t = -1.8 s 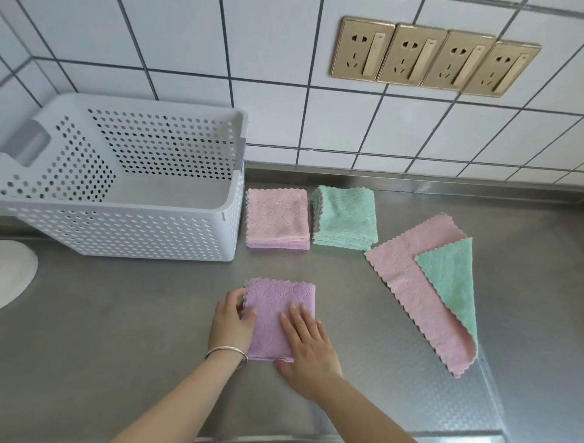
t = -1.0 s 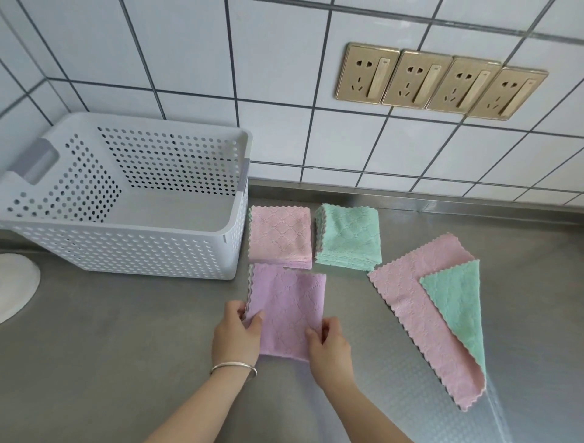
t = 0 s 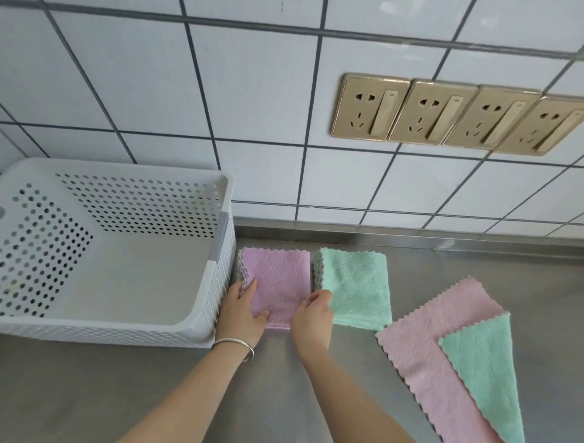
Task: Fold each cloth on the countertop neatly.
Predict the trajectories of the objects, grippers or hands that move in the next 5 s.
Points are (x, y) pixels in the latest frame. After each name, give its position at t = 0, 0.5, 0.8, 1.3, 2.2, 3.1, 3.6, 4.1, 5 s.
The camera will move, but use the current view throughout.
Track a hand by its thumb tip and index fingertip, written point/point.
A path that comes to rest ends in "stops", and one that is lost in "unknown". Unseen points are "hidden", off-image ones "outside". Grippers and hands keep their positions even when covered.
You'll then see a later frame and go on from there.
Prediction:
pink and green two-sided cloth: (456, 361) (456, 361) (451, 371) (430, 391) outside outside outside outside (322, 408)
left hand: (266, 303)/(252, 272) (328, 346)/(341, 314) (391, 413)/(415, 380) (377, 427)/(388, 425) outside outside/(265, 406) outside outside (251, 380)/(239, 367)
right hand: (310, 302)/(310, 300) (376, 394)/(382, 369) (450, 425)/(434, 419) outside outside (421, 410)/(421, 385) outside outside (402, 406)/(405, 420)

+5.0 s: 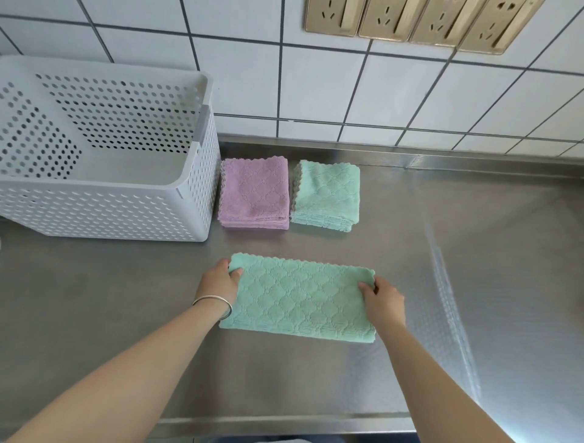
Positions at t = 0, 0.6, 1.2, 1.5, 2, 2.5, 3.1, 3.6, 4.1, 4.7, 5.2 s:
pink and green two-sided cloth: (301, 298) (294, 298) (291, 296) (276, 296) (270, 292) (268, 291) (255, 289) (254, 291) (252, 291) (255, 293) (311, 226)
left hand: (238, 267)/(227, 261) (306, 311)/(308, 274) (333, 296)/(341, 278) (327, 282)/(326, 282) (308, 257)/(296, 285) (256, 260)/(252, 267) (227, 259)/(225, 263) (226, 265)/(222, 268) (233, 271)/(227, 258) (243, 293)/(221, 279) (286, 219)/(276, 217)
right hand: (364, 283)/(366, 293) (359, 324)/(374, 322) (354, 316)/(357, 315) (310, 324)/(317, 317) (286, 332)/(292, 312) (285, 352)/(284, 294) (278, 357)/(266, 301) (291, 316)/(279, 277) (267, 320)/(267, 291) (273, 297)/(286, 269) (337, 242)/(351, 228)

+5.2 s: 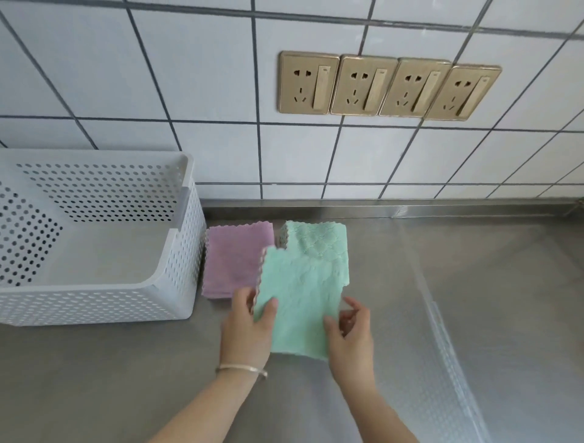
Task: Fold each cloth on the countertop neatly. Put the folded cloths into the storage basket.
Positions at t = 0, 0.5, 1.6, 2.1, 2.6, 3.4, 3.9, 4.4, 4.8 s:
pink and green two-sided cloth: (299, 301) (318, 241) (320, 254) (343, 323) (288, 275) (84, 223) (79, 237) (80, 239) (73, 241)
stack of folded green cloths: (318, 244) (318, 244) (320, 263) (343, 331) (289, 280) (83, 231) (76, 245) (77, 246) (72, 249)
left hand: (273, 296)/(263, 293) (292, 236)/(285, 224) (315, 252)/(302, 232) (344, 324)/(316, 321) (236, 250)/(236, 250) unknown
right hand: (328, 315)/(341, 298) (345, 246)/(357, 233) (334, 254)/(340, 258) (364, 327)/(365, 328) (319, 268)/(310, 274) (108, 222)/(122, 225) (110, 239)/(117, 242) (89, 249)/(97, 215) (68, 210)/(90, 194)

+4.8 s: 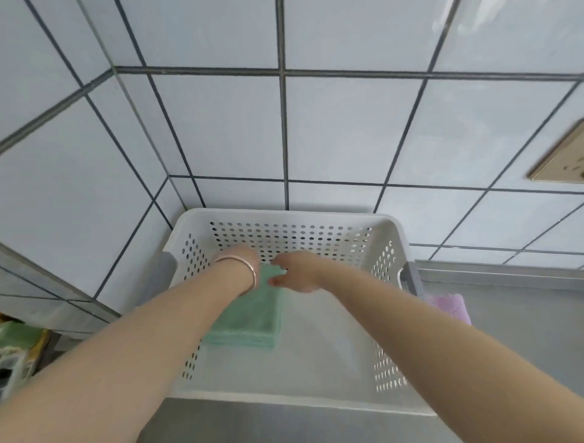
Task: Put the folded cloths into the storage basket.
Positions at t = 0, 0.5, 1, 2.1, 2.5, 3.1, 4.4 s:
purple cloth: (450, 309) (450, 309) (430, 339) (565, 236) (326, 265) (331, 313) (316, 308)
stack of folded pink and purple cloths: (453, 311) (453, 311) (433, 349) (563, 247) (327, 274) (331, 321) (316, 316)
left hand: (251, 281)/(246, 271) outside (428, 340)/(391, 311) (532, 232)/(453, 183) (301, 269)/(296, 266) (304, 312)/(297, 310) (309, 326)/(301, 278)
right hand: (266, 280)/(271, 256) (518, 277)/(515, 281) (450, 329)/(461, 341) outside (360, 258)/(362, 266) (359, 305)/(364, 302) (320, 332)/(318, 278)

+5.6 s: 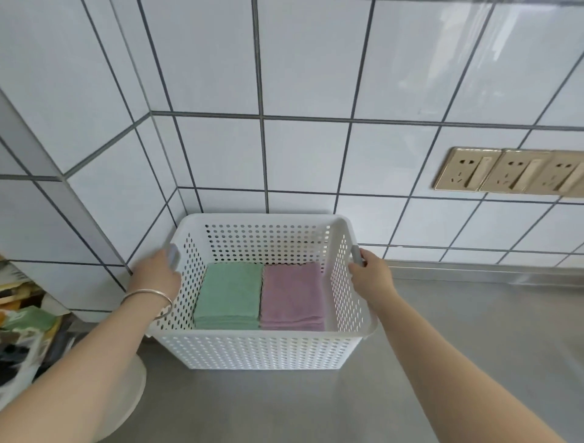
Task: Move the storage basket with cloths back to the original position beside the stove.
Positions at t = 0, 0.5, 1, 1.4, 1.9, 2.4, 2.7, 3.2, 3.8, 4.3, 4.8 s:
purple cloth: (292, 293) (342, 327) outside hidden hidden hidden hidden hidden hidden hidden hidden
pink and green two-sided cloth: (229, 292) (263, 305) (277, 418) outside hidden hidden hidden hidden hidden hidden hidden
stack of folded green cloths: (228, 301) (261, 315) (268, 429) outside hidden hidden hidden hidden hidden hidden hidden
stack of folded pink and purple cloths: (292, 301) (341, 337) outside hidden hidden hidden hidden hidden hidden hidden hidden
white perforated storage basket: (265, 292) (307, 322) outside hidden hidden hidden hidden hidden hidden hidden hidden
left hand: (175, 269)/(172, 264) (206, 269)/(218, 265) (233, 346)/(231, 369) outside unknown
right hand: (354, 265)/(345, 255) (446, 314)/(439, 313) outside unknown

